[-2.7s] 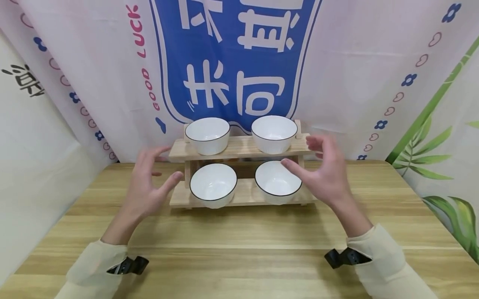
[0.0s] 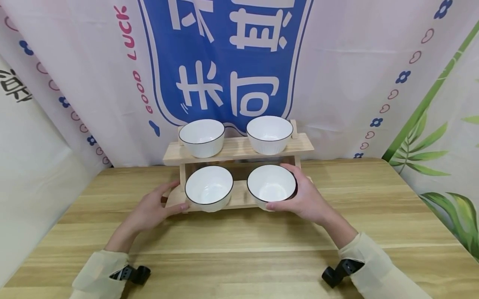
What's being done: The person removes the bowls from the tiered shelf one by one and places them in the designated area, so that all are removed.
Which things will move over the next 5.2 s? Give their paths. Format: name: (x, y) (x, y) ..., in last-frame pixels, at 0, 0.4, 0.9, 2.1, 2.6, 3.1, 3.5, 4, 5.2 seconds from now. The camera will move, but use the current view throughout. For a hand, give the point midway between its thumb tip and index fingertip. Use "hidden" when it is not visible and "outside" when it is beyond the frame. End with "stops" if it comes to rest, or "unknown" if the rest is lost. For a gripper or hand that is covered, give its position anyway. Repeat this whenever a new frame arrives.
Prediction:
white bowl with dark rim: (272, 186) (268, 190) (264, 194) (256, 202) (254, 204) (254, 206) (253, 207) (253, 208) (244, 221)
right hand: (268, 183) (264, 187) (260, 190) (251, 199) (250, 201) unknown

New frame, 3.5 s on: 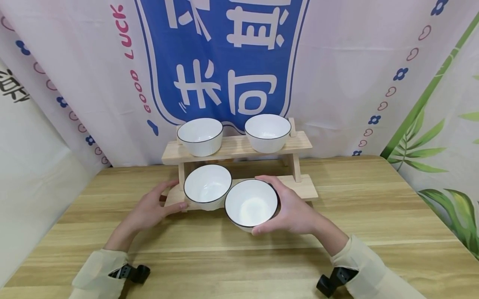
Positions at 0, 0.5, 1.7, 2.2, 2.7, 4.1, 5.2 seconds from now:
white bowl with dark rim: (251, 205) (251, 206) (243, 219) (238, 227) (230, 232) (197, 243) (197, 246)
right hand: (247, 202) (246, 203) (237, 217) (233, 225) (226, 229) (196, 239) (213, 208)

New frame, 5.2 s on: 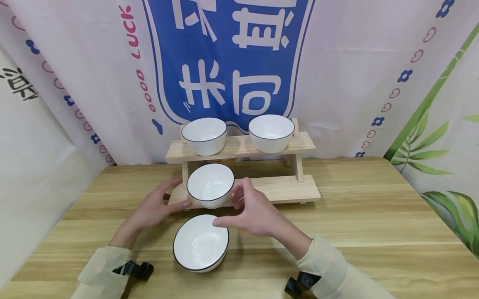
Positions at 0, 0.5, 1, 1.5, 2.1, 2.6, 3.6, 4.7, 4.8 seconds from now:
white bowl with dark rim: (210, 185) (210, 185) (210, 185) (211, 185) (211, 186) (215, 189) (231, 194) (247, 210) (249, 211)
right hand: (217, 207) (219, 197) (215, 189) (210, 183) (207, 181) (212, 185) (228, 191) (242, 207) (245, 209)

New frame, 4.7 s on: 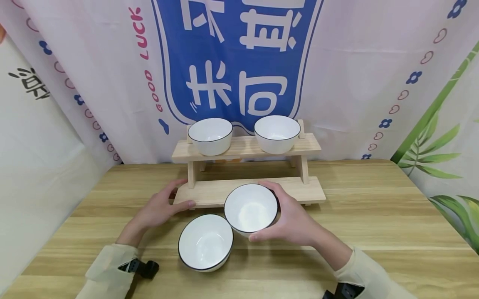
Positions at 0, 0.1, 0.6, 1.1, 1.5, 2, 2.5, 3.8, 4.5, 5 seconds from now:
white bowl with dark rim: (251, 210) (254, 212) (259, 226) (260, 230) stops
right hand: (247, 207) (250, 209) (256, 223) (256, 227) (257, 230) (256, 230) (257, 217) (279, 161) (275, 131) (273, 129)

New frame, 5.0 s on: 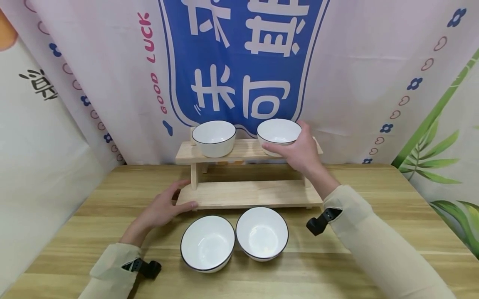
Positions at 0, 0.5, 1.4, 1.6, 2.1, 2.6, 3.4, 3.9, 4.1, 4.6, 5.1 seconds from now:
white bowl with dark rim: (279, 137) (284, 144) (307, 183) (310, 193) (316, 215) (316, 228) (316, 231) (312, 233) stops
right hand: (276, 132) (281, 138) (303, 179) (306, 189) (313, 211) (313, 227) (312, 231) (308, 224) (304, 209) (281, 186) (266, 172)

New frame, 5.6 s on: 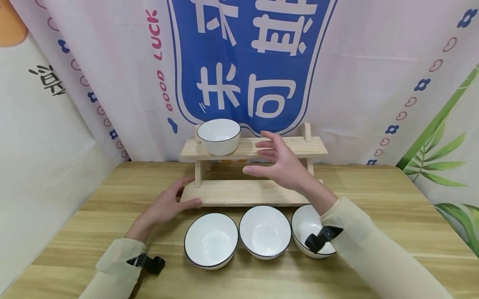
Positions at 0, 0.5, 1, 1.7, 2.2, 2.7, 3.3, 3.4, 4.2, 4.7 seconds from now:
white bowl with dark rim: (219, 136) (219, 136) (219, 137) (227, 141) (256, 151) (288, 163) (324, 180) (329, 182) (347, 200) (356, 202)
right hand: (247, 149) (233, 133) (220, 131) (226, 136) (255, 148) (286, 161) (322, 178) (326, 181) (345, 200) (354, 201)

